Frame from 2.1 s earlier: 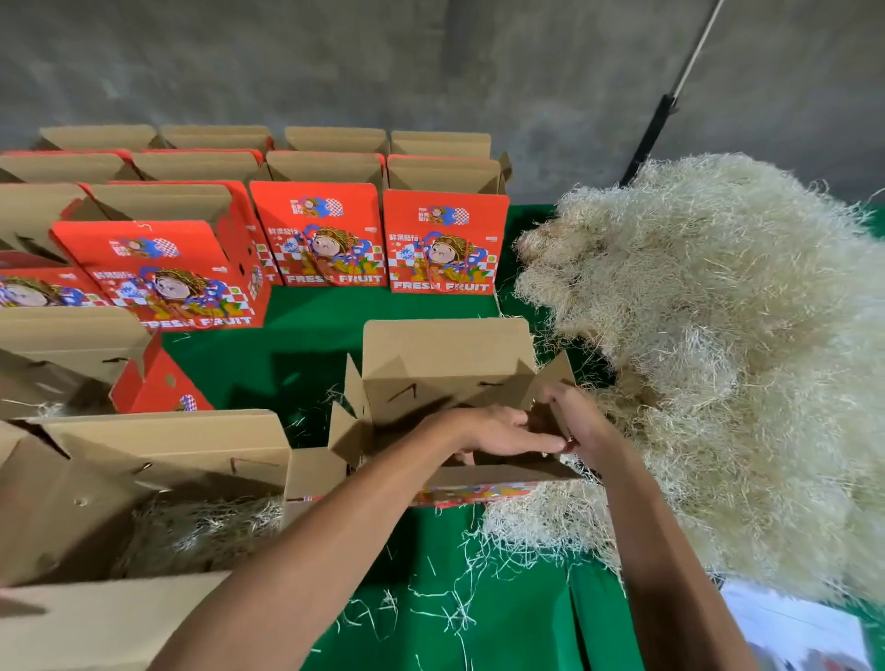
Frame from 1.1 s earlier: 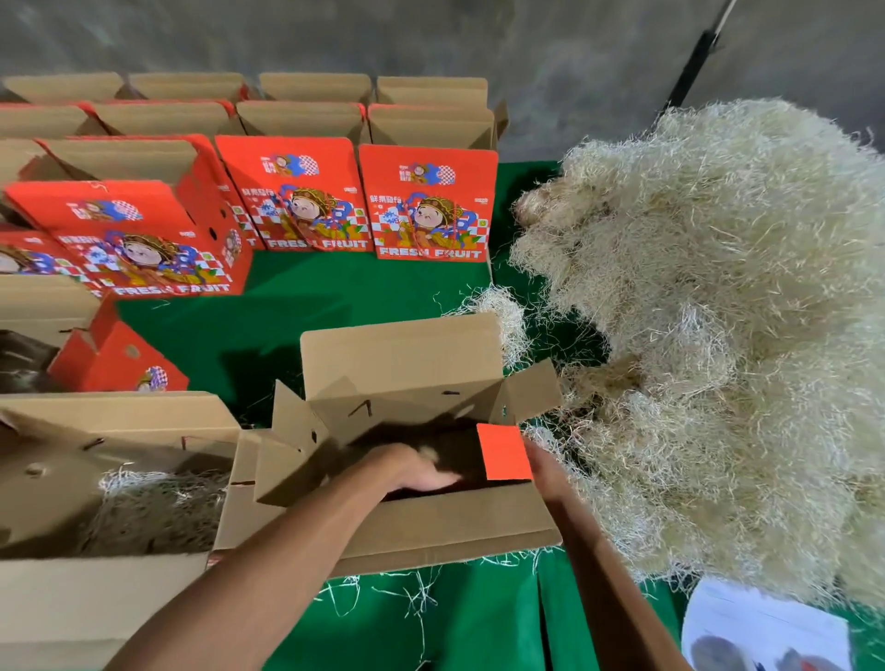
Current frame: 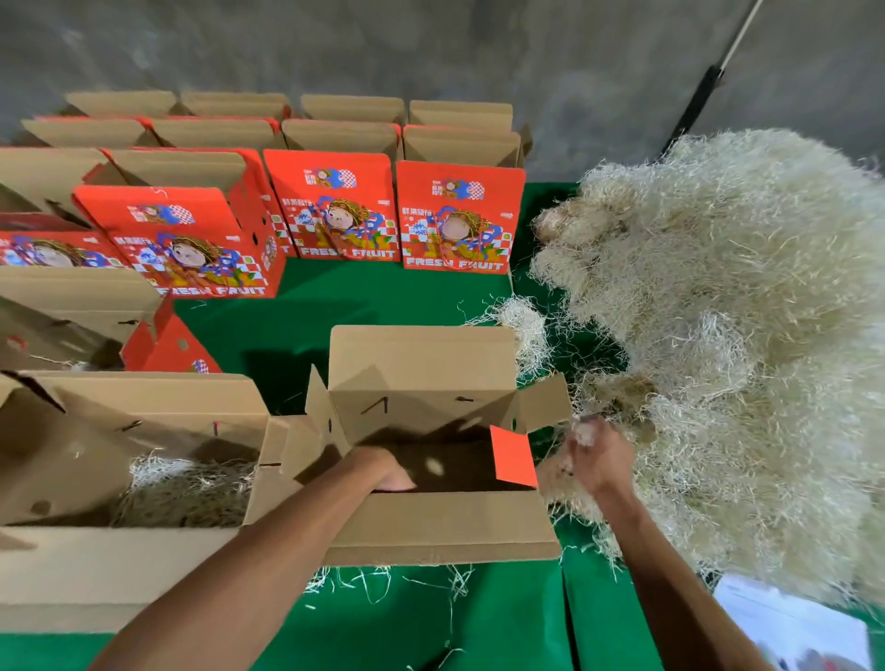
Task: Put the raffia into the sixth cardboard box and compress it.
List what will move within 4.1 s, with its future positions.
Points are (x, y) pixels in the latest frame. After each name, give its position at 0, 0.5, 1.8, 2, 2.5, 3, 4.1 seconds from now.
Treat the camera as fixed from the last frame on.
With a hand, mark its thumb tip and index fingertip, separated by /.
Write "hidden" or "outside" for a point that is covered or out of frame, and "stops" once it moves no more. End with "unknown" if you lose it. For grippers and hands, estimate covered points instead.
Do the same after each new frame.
red cardboard fruit box: (431, 450) (429, 451) (405, 453) stops
bunch of pale raffia: (588, 450) (579, 353) (287, 320) (269, 331) (263, 337) (322, 319) (402, 316)
left hand: (421, 481)/(397, 482) (422, 482)/(404, 475) (307, 314)/(327, 326) (249, 339)/(275, 341) (255, 327)/(256, 342) (242, 274)/(266, 297) (307, 267)/(317, 273)
right hand: (574, 433)/(581, 425) (593, 348)/(623, 345) (334, 270)/(313, 277) (267, 283)/(341, 275) (305, 270)/(301, 329) (419, 245)/(392, 286) (501, 243)/(473, 276)

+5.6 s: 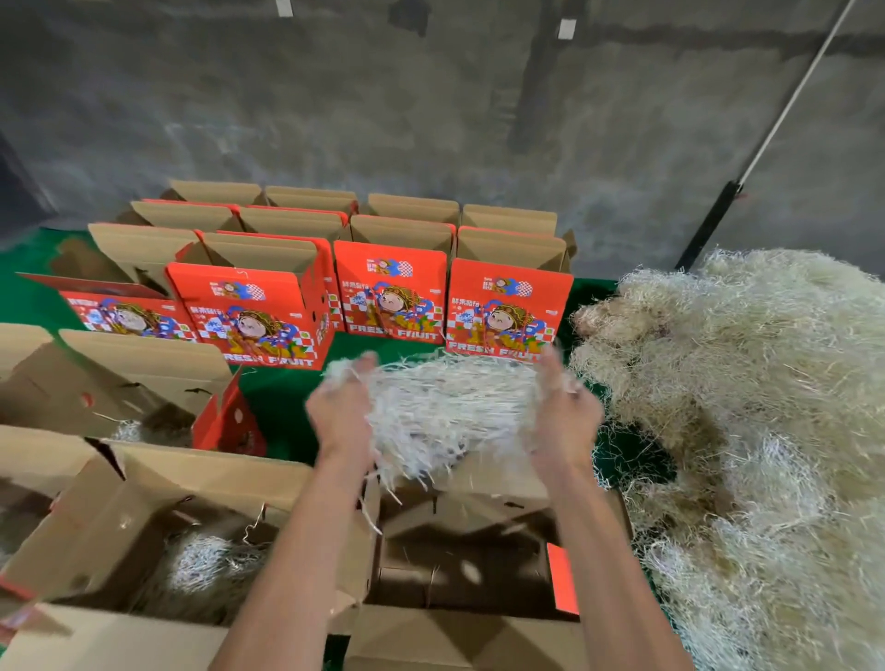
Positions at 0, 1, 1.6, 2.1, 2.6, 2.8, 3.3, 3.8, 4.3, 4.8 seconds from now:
bunch of pale raffia: (445, 412) (464, 432) (454, 428) (457, 459) (489, 440) (465, 450) (460, 445) (460, 509) (454, 499) (471, 519)
left hand: (372, 365)/(348, 383) (442, 370)/(438, 381) (366, 356)/(408, 371) (409, 368)/(393, 423) (438, 390)/(464, 407) (424, 395)/(412, 406) (356, 368)/(377, 401) (455, 428)/(430, 438) (425, 405)/(436, 408) (385, 400)/(393, 434)
right hand: (547, 352)/(542, 397) (480, 370)/(481, 401) (549, 351)/(513, 357) (482, 385)/(517, 382) (566, 351)/(532, 352) (489, 392)/(506, 381) (567, 380)/(543, 400) (507, 422)/(505, 443) (488, 426)/(478, 433) (585, 436)/(559, 483)

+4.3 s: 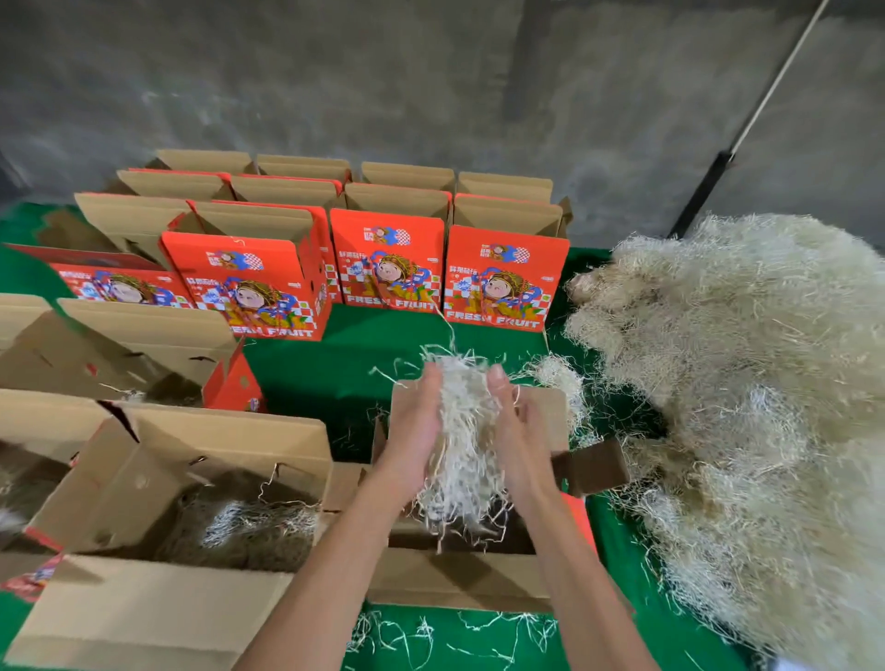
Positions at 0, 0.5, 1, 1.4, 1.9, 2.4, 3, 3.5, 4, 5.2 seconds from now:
bunch of pale raffia: (463, 445) (480, 463) (477, 513) (491, 524) (471, 524) (467, 528) (468, 528) (473, 526) (472, 529) (465, 534)
left hand: (434, 357)/(442, 364) (394, 356)/(400, 390) (435, 457)/(431, 455) (443, 487)/(446, 490) (429, 521)/(441, 514) (417, 528)/(429, 496) (435, 524)/(432, 517) (437, 506)/(446, 495) (413, 525)/(436, 514) (428, 514)/(429, 502)
right hand: (497, 374)/(484, 385) (587, 383)/(562, 428) (517, 450)/(532, 441) (554, 491)/(544, 480) (501, 511)/(502, 509) (512, 505)/(511, 500) (493, 553)/(497, 544) (506, 512)/(503, 501) (517, 525)/(519, 489) (478, 508)/(473, 503)

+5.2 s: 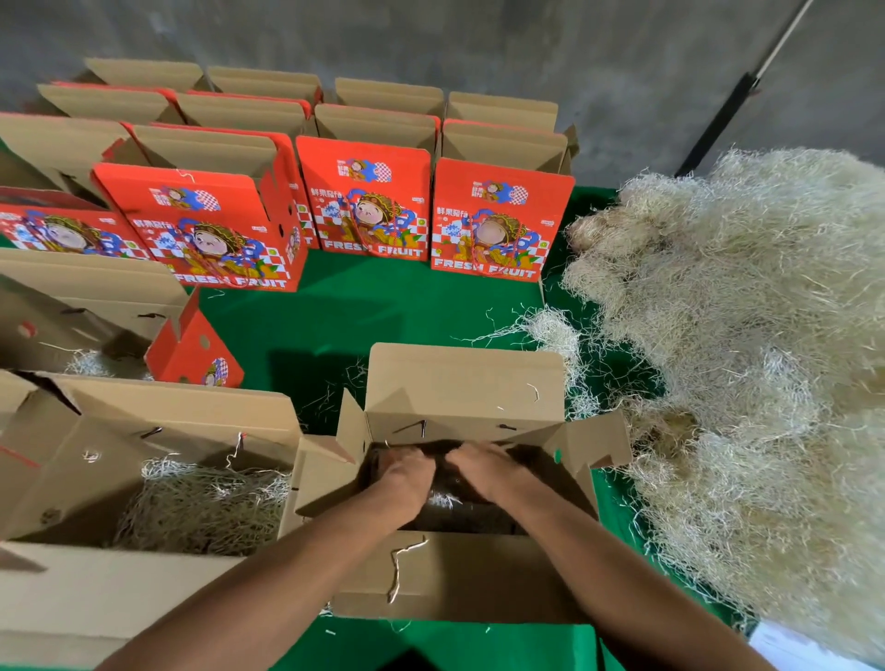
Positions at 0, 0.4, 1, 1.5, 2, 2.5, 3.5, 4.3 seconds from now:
bunch of pale raffia: (449, 501) (451, 493) (453, 484) (462, 500) (460, 497) (456, 493) (457, 504) (468, 501)
left hand: (411, 481)/(413, 468) (389, 498)/(402, 469) (416, 507)/(418, 501) (424, 492)/(429, 481) (405, 509)/(420, 474) (426, 532)/(420, 540) (400, 498)/(407, 474) (415, 507)/(420, 497)
right hand: (464, 476)/(458, 470) (485, 508)/(486, 485) (475, 515)/(478, 512) (488, 475)/(486, 469) (501, 515)/(499, 474) (485, 527)/(489, 509) (491, 511)/(493, 468) (514, 480)/(503, 478)

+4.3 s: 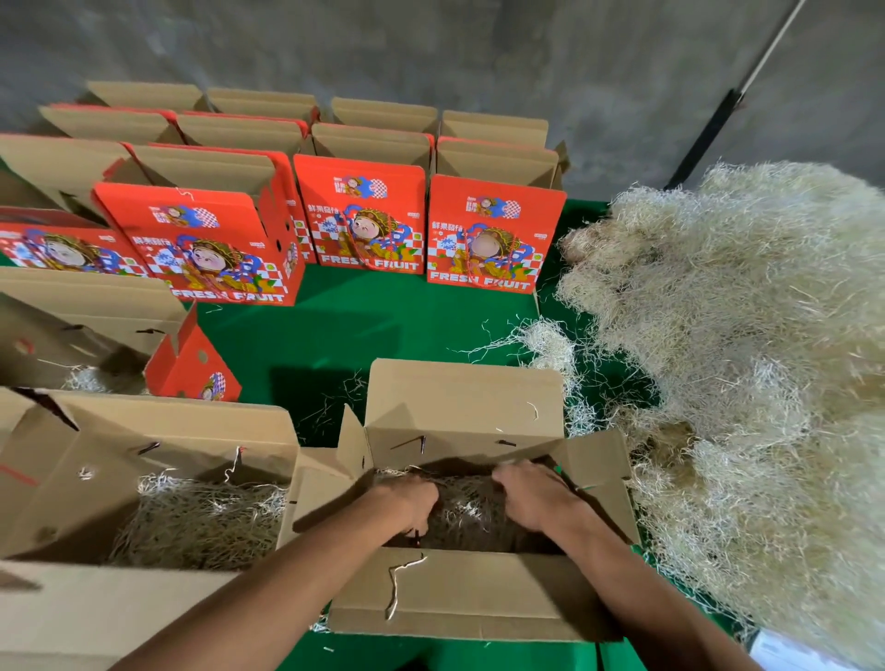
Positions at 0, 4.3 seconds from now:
red cardboard fruit box: (463, 501) (224, 541)
bunch of pale raffia: (466, 512) (278, 518)
left hand: (413, 519)/(418, 509) (254, 475)/(255, 442)
right hand: (512, 491)/(501, 489) (346, 478)/(321, 491)

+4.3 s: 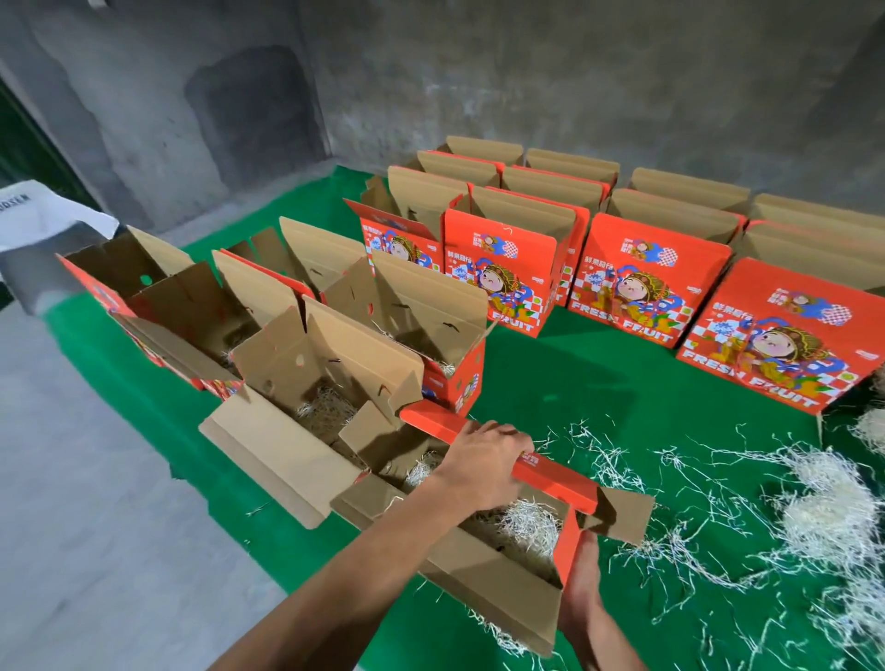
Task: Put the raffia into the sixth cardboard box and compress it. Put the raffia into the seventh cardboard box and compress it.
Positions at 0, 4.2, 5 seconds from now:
red cardboard fruit box: (788, 325) (871, 282) (838, 320)
left hand: (524, 477)/(529, 449) (816, 300)/(818, 288) (747, 315)/(768, 306)
right hand: (580, 519)/(549, 519) (845, 295)/(866, 287) (848, 337)/(838, 334)

